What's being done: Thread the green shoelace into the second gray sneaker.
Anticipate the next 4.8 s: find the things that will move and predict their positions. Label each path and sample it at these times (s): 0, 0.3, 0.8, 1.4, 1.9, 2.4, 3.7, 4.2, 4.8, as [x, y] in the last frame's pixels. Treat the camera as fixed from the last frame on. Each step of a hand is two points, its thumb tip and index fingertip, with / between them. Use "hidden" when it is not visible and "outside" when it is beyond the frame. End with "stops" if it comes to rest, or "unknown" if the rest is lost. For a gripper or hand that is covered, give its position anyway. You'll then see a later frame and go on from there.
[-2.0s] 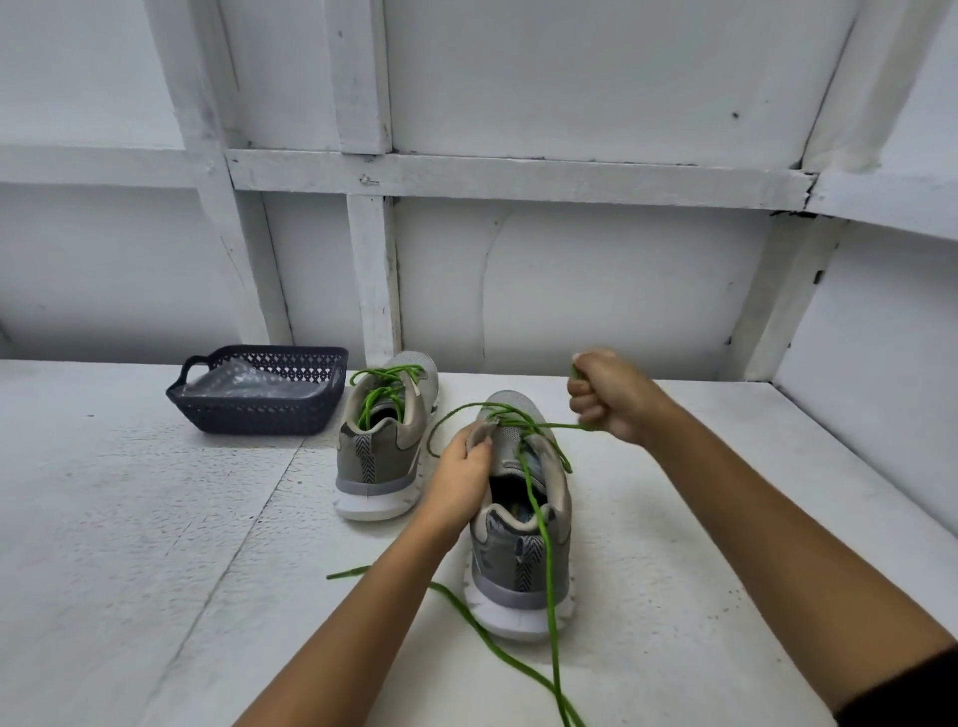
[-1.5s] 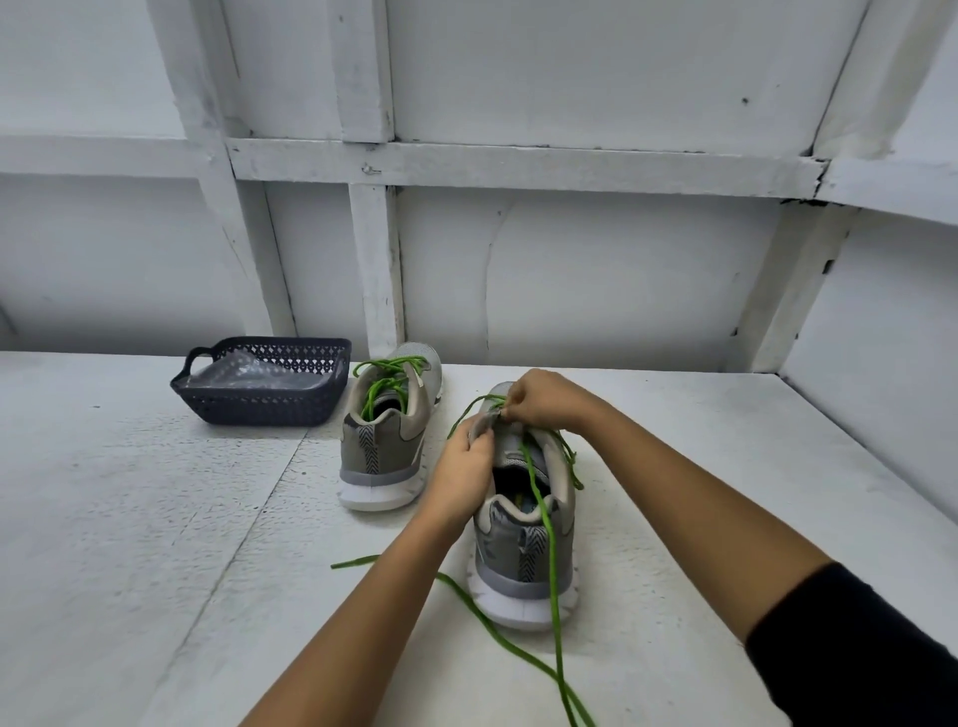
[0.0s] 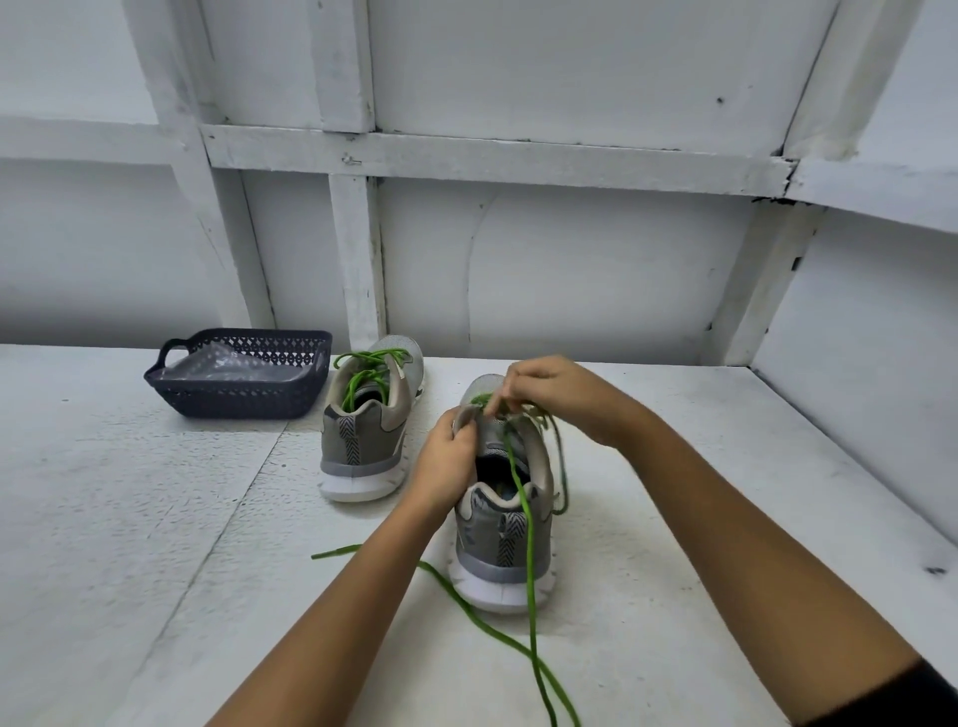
green shoelace: [524, 495] [528, 505] [534, 526] [534, 526] [533, 518] [539, 522] [546, 544] [549, 547] [520, 434]
left hand: [471, 414]/[478, 400] [472, 415]/[481, 404] [471, 416]/[479, 405] [472, 419]/[474, 404] [464, 384]/[475, 388] [479, 403]/[489, 408] [516, 468]/[513, 479] [487, 452]/[490, 472] [444, 363]/[442, 339]
right hand: [505, 397]/[505, 422] [499, 388]/[517, 412] [500, 423]/[513, 441] [496, 456]/[499, 468] [525, 395]/[518, 405] [513, 404]/[515, 414] [536, 432]/[542, 464] [534, 435]/[539, 460] [562, 253]/[543, 248]

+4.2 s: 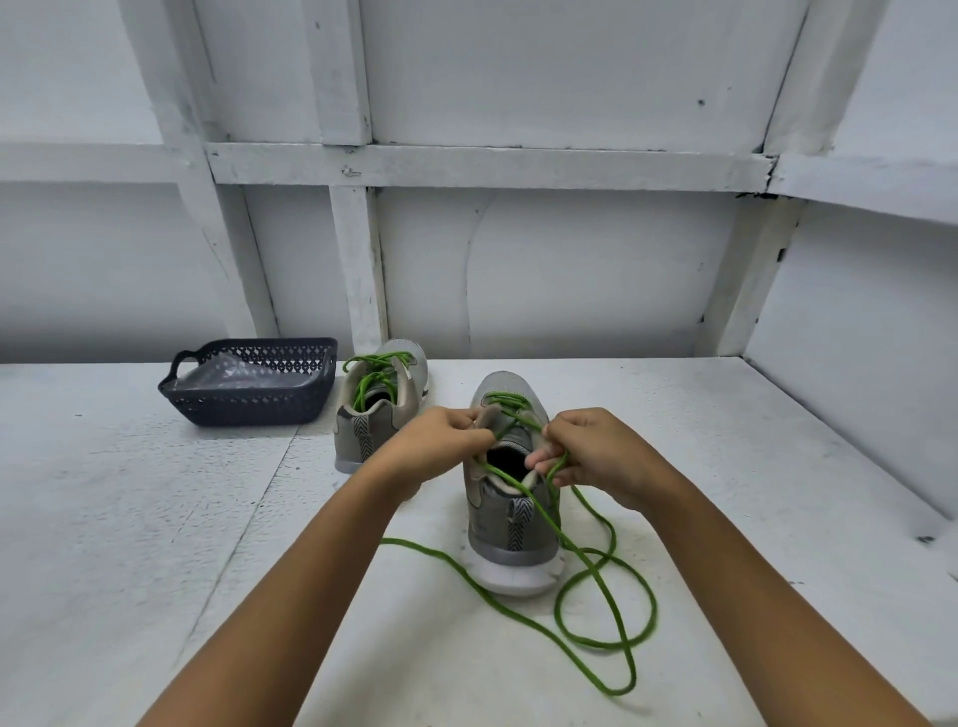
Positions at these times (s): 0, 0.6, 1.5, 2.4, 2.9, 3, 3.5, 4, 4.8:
green shoelace: [561, 531] [529, 425] [499, 404] [497, 401] [475, 439] [474, 442] [477, 442] [473, 442] [500, 432]
left hand: [498, 443]/[501, 463] [453, 361]/[450, 338] [500, 296]/[509, 334] [513, 359]/[505, 382] [512, 413]/[510, 400] [510, 417]/[507, 400] [510, 416]/[510, 401] [510, 410]/[514, 411] [494, 408]/[500, 412]
right hand: [542, 426]/[548, 449] [562, 252]/[545, 248] [508, 333]/[511, 350] [566, 374]/[548, 366] [537, 388]/[529, 391] [534, 397]/[528, 397] [544, 403]/[534, 407] [527, 408]/[533, 405] [531, 430]/[524, 414]

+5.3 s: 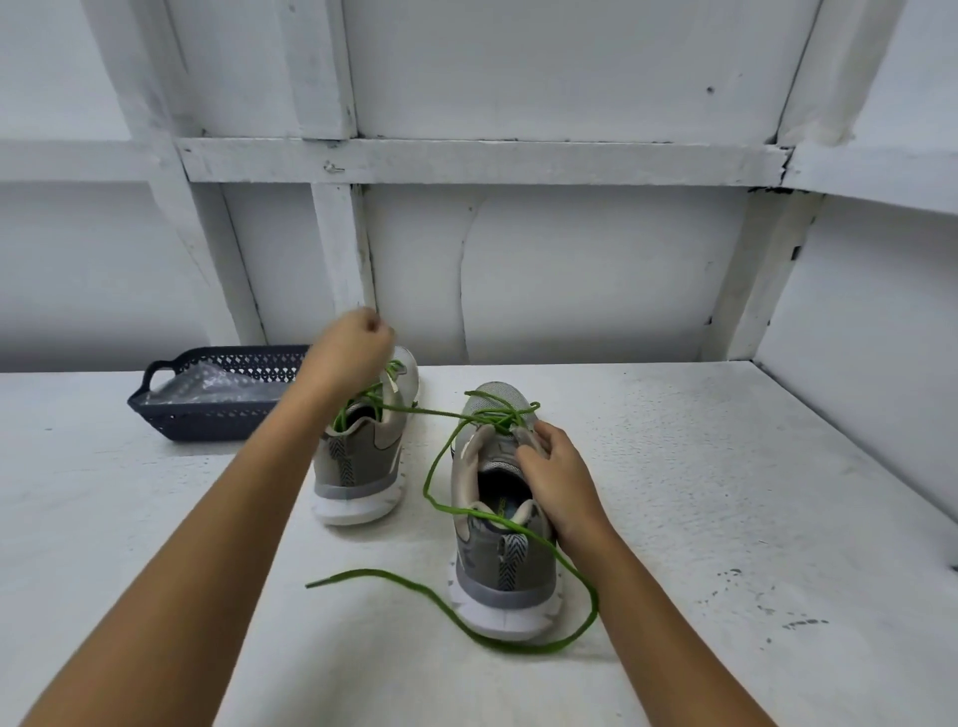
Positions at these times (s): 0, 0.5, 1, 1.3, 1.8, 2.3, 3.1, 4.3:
green shoelace: [457, 432] [466, 424] [480, 420] [484, 423] [487, 431] [452, 432] [447, 480] [467, 521]
left hand: [377, 325]/[386, 336] [489, 401]/[494, 403] [545, 393]/[582, 376] [499, 402]/[497, 411] [493, 414]/[484, 424] [348, 305]/[350, 315] [495, 384]/[499, 399] [445, 408]/[448, 421]
right hand: [517, 446]/[524, 415] [517, 447]/[512, 417] [518, 446]/[514, 419] [519, 447]/[521, 419] [514, 445]/[515, 423] [526, 437]/[511, 440] stops

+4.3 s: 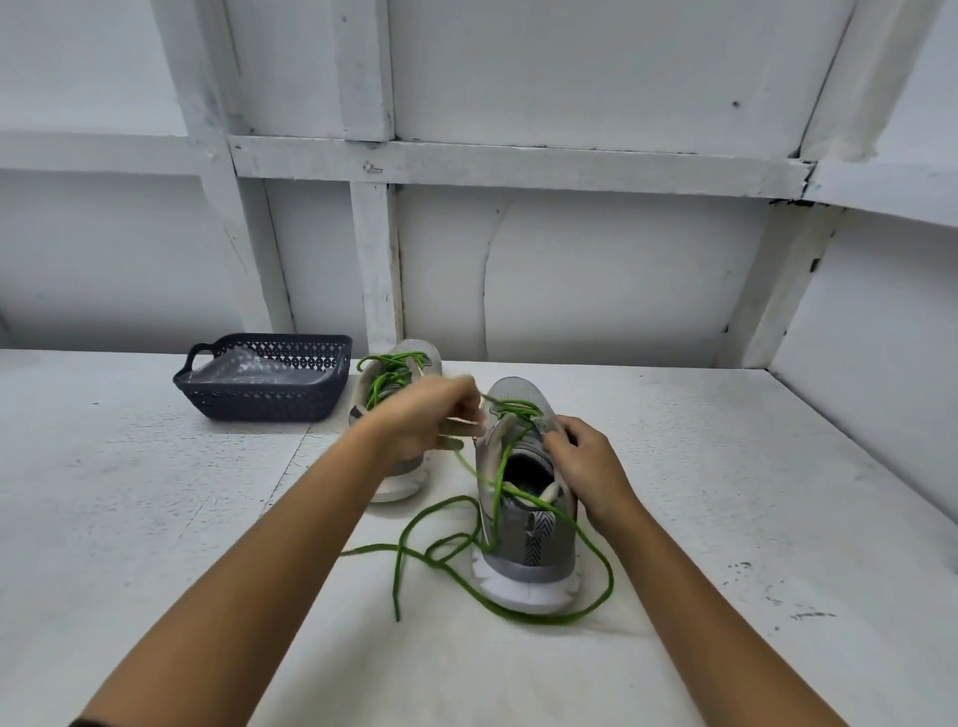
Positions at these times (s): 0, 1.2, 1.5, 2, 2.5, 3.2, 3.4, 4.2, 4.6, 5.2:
green shoelace: [494, 502] [499, 428] [500, 425] [516, 408] [529, 446] [536, 449] [537, 451] [535, 450] [531, 449] [546, 461]
left hand: [476, 395]/[479, 407] [459, 301]/[473, 297] [442, 292]/[457, 292] [488, 388]/[502, 382] [482, 392]/[486, 388] [490, 400]/[491, 394] [491, 399]/[487, 393] [502, 397]/[505, 433] [495, 418]/[499, 405] [494, 414]/[499, 406]
right hand: [544, 429]/[532, 424] [513, 313]/[491, 333] [470, 369]/[465, 387] [488, 325]/[479, 342] [506, 400]/[532, 421] [515, 426]/[508, 430] [514, 427]/[507, 427] [499, 422]/[502, 433] [544, 392]/[532, 393] [526, 414]/[540, 416]

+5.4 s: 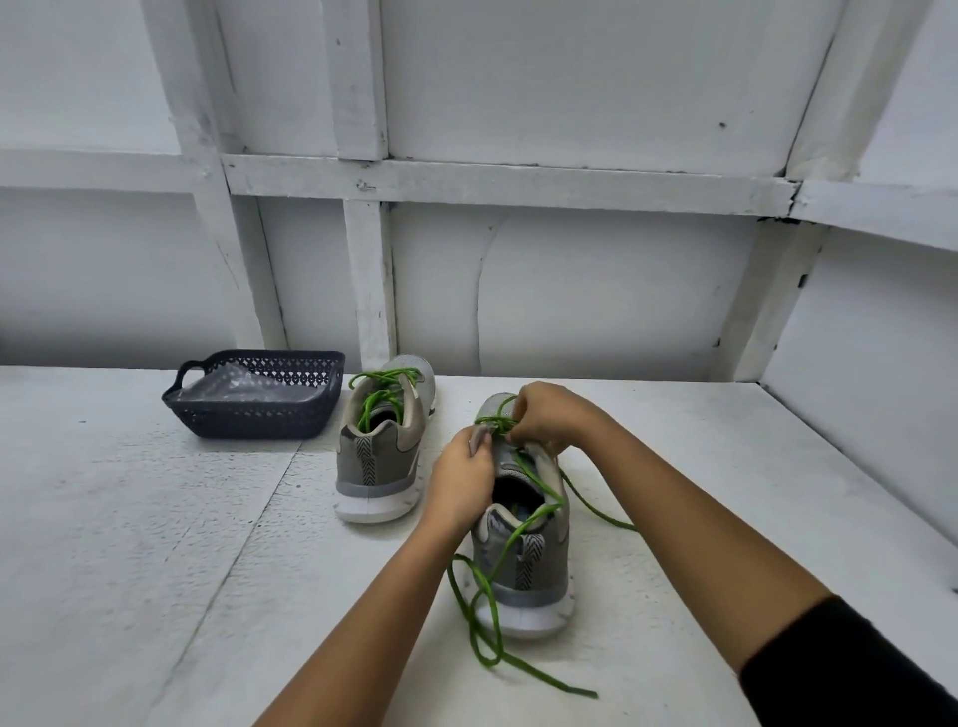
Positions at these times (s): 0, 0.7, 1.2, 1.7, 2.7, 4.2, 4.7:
green shoelace: [536, 480] [546, 486] [546, 505] [551, 519] [534, 477] [528, 494] [529, 491]
left hand: [484, 432]/[491, 425] [487, 436]/[499, 438] [486, 435]/[494, 432] [488, 433]/[496, 431] [493, 338]/[509, 348] [517, 454]/[516, 441] [516, 448]/[522, 433]
right hand: [511, 439]/[519, 431] [538, 425]/[543, 440] [513, 435]/[514, 445] [578, 481]/[577, 496] [548, 348]/[501, 382] [556, 430]/[558, 431] [544, 427]/[548, 431]

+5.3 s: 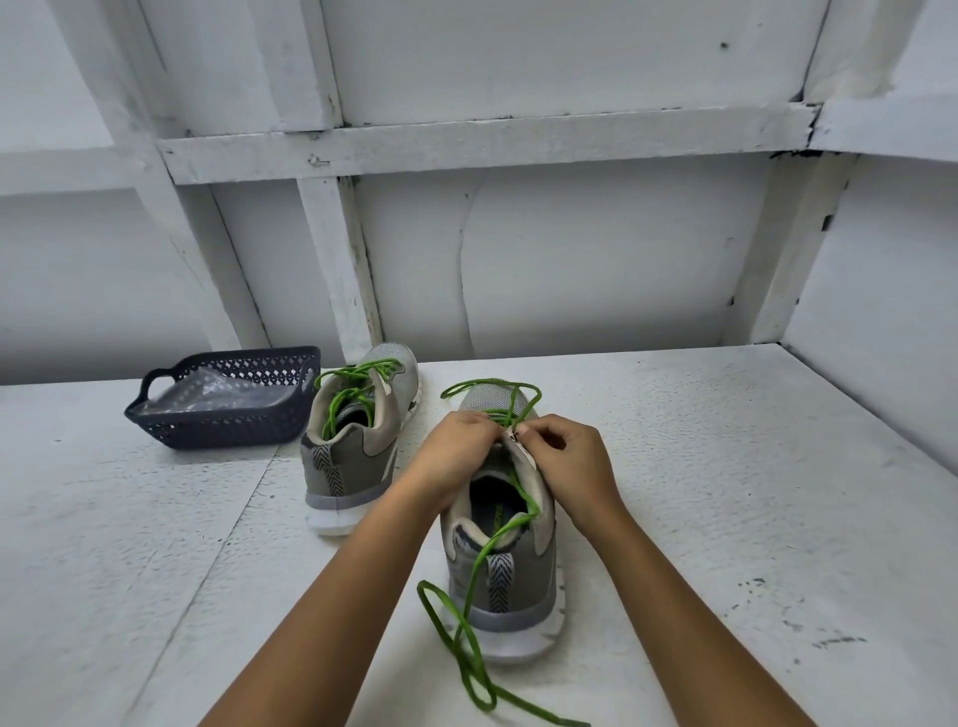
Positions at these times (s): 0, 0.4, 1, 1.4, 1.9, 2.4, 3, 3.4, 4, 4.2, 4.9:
green shoelace: [521, 489] [526, 489] [514, 468] [524, 497] [499, 459] [514, 507] [494, 502] [485, 508] [412, 484] [427, 467] [459, 436]
left hand: [502, 433]/[511, 439] [496, 429]/[504, 444] [385, 346]/[399, 340] [507, 417]/[493, 425] [356, 334]/[358, 353] [508, 417]/[497, 423] [468, 393]/[488, 426] [519, 519]/[505, 526] [392, 318]/[393, 326] [415, 292]/[416, 277] [434, 378]/[450, 396]
right hand: [519, 423]/[511, 437] [515, 425]/[508, 438] [517, 423]/[512, 449] [522, 412]/[509, 428] [530, 419]/[529, 459] [526, 418]/[520, 457] [500, 431]/[480, 413] [519, 428]/[501, 434] [503, 422]/[486, 470] [416, 406]/[431, 436] [494, 275]/[475, 297]

